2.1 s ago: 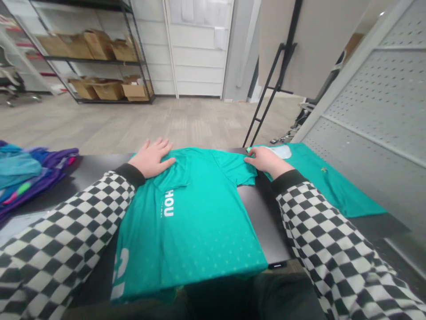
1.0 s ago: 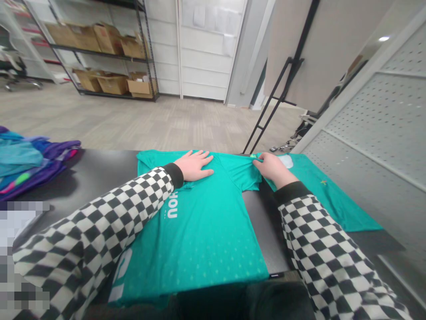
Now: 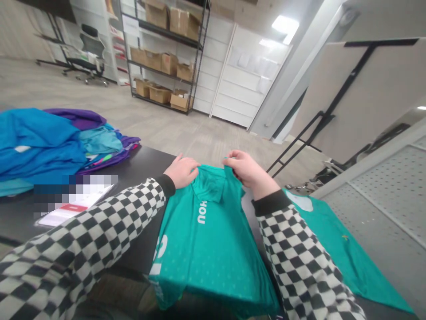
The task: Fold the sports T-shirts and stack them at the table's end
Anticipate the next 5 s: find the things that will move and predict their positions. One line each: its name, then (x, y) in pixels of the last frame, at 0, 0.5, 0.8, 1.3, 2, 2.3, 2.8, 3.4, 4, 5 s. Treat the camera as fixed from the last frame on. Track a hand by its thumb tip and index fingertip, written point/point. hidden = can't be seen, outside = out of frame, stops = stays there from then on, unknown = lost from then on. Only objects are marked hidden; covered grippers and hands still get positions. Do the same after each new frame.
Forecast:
teal-green Suzhou T-shirt: (213, 236) (204, 240) (198, 234) (194, 230) (194, 234) (189, 230) (181, 228) (189, 228) (188, 228) (188, 232)
left hand: (197, 170)/(201, 168) (203, 177)/(205, 174) (209, 207)/(210, 202) outside/(265, 313) outside outside outside (215, 301)/(205, 314) (212, 309)/outside (206, 210)/(202, 207)
right hand: (217, 165)/(225, 162) (229, 174)/(225, 168) (218, 185)/(215, 174) (214, 181)/(210, 173) (215, 181)/(211, 174) (215, 181)/(210, 174) (214, 181)/(210, 173) (214, 181)/(209, 172) (213, 180)/(209, 172) (216, 183)/(212, 175)

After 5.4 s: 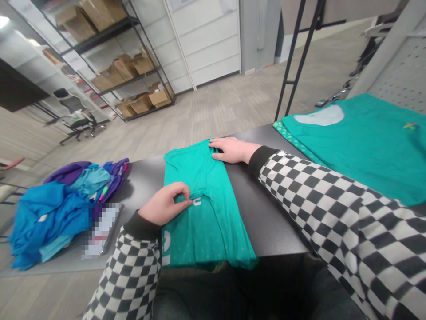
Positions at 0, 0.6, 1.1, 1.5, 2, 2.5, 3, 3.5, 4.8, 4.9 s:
teal-green Suzhou T-shirt: (203, 209) (197, 212) (199, 212) (202, 216) (212, 283) outside (201, 184) (197, 188) (191, 193) (190, 194)
left hand: (193, 198)/(186, 199) (159, 284)/(160, 284) (189, 281)/(187, 260) (214, 304)/(212, 288) outside outside (154, 160)/(165, 158) (168, 171)/(170, 163) (173, 249)/(178, 229) (188, 255)/(191, 228)
right hand: (213, 156)/(208, 146) (231, 155)/(225, 148) (250, 277)/(249, 251) (245, 296)/(243, 292) outside outside (226, 139)/(222, 135) (216, 145)/(215, 140) (323, 227)/(316, 221) (349, 250)/(329, 236)

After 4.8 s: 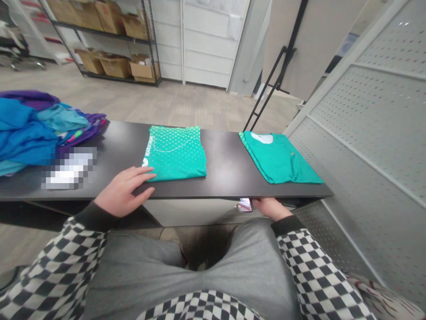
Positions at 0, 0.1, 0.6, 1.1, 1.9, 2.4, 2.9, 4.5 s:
teal-green Suzhou T-shirt: (176, 155) (175, 154) (179, 159) (179, 171) (182, 183) (184, 177) (203, 152) (274, 201)
left hand: (153, 189)/(157, 179) (165, 194)/(168, 180) (169, 206)/(174, 182) (138, 204)/(150, 195) (146, 98)/(141, 100) (165, 128)/(163, 129) (156, 126)/(157, 122) (213, 169)/(227, 163)
right hand: (248, 196)/(246, 193) (256, 207)/(250, 202) (196, 199)/(189, 178) (211, 198)/(204, 197) (231, 114)/(236, 118) (203, 148)/(195, 142) (214, 140)/(216, 138) (336, 183)/(321, 184)

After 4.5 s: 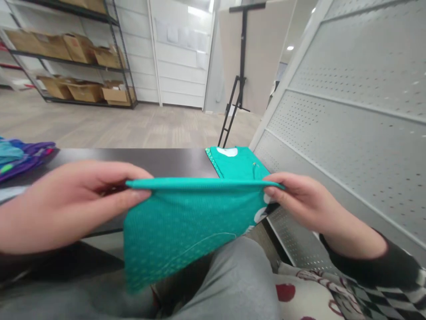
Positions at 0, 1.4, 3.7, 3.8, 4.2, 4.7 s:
teal-green Suzhou T-shirt: (193, 218) (243, 171) stops
blue Dalian Marathon T-shirt: outside outside (4, 106) (53, 134) (120, 173) (147, 173)
left hand: (140, 193)/(156, 184) (187, 171)/(190, 172) outside unknown
right hand: (262, 190)/(257, 191) (242, 172)/(238, 170) (189, 157)/(186, 155) (190, 155)/(187, 154) (189, 154)/(186, 152) (178, 166)/(178, 163)

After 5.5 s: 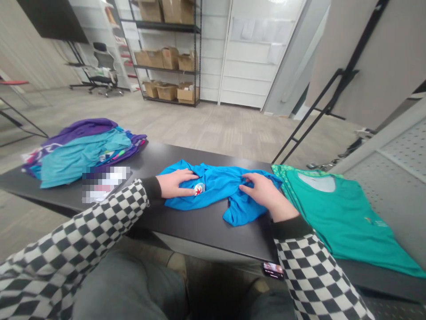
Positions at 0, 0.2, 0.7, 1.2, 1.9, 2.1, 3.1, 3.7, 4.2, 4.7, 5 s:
blue Dalian Marathon T-shirt: (223, 188) (231, 203) (233, 210) (231, 218) (222, 207) (217, 206) (219, 209) (219, 210) (224, 193) (214, 226) (214, 210)
left hand: (194, 191)/(197, 176) (206, 164)/(207, 166) (201, 171)/(190, 171) (202, 160)/(206, 160) (186, 156)/(189, 155) (182, 151)/(183, 148) (201, 163)/(191, 164) (202, 166)/(196, 168) (173, 138)/(172, 131) unknown
right hand: (239, 187)/(240, 181) (238, 202)/(250, 210) (224, 177)/(218, 171) (222, 176)/(221, 176) (251, 175)/(253, 181) (256, 173)/(258, 175) (249, 173)/(250, 175) (252, 179)/(259, 180) (287, 149)/(288, 154) (360, 180)/(340, 185) (254, 169)/(257, 166)

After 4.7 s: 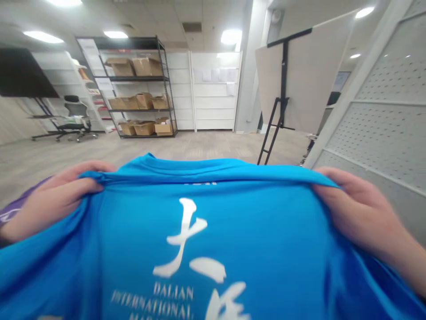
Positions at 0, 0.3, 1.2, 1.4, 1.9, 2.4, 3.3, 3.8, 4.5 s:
blue Dalian Marathon T-shirt: (210, 253) (210, 237) (207, 237) (211, 236) (210, 234) (196, 238) (204, 230) (206, 229) (196, 230)
right hand: (303, 180)/(297, 186) (238, 185)/(239, 182) (230, 194)/(230, 184) (230, 193)/(230, 183) (230, 192)/(230, 184) (234, 196)/(232, 185) (226, 200)/(225, 186) (226, 197)/(224, 184) (231, 196)/(229, 185)

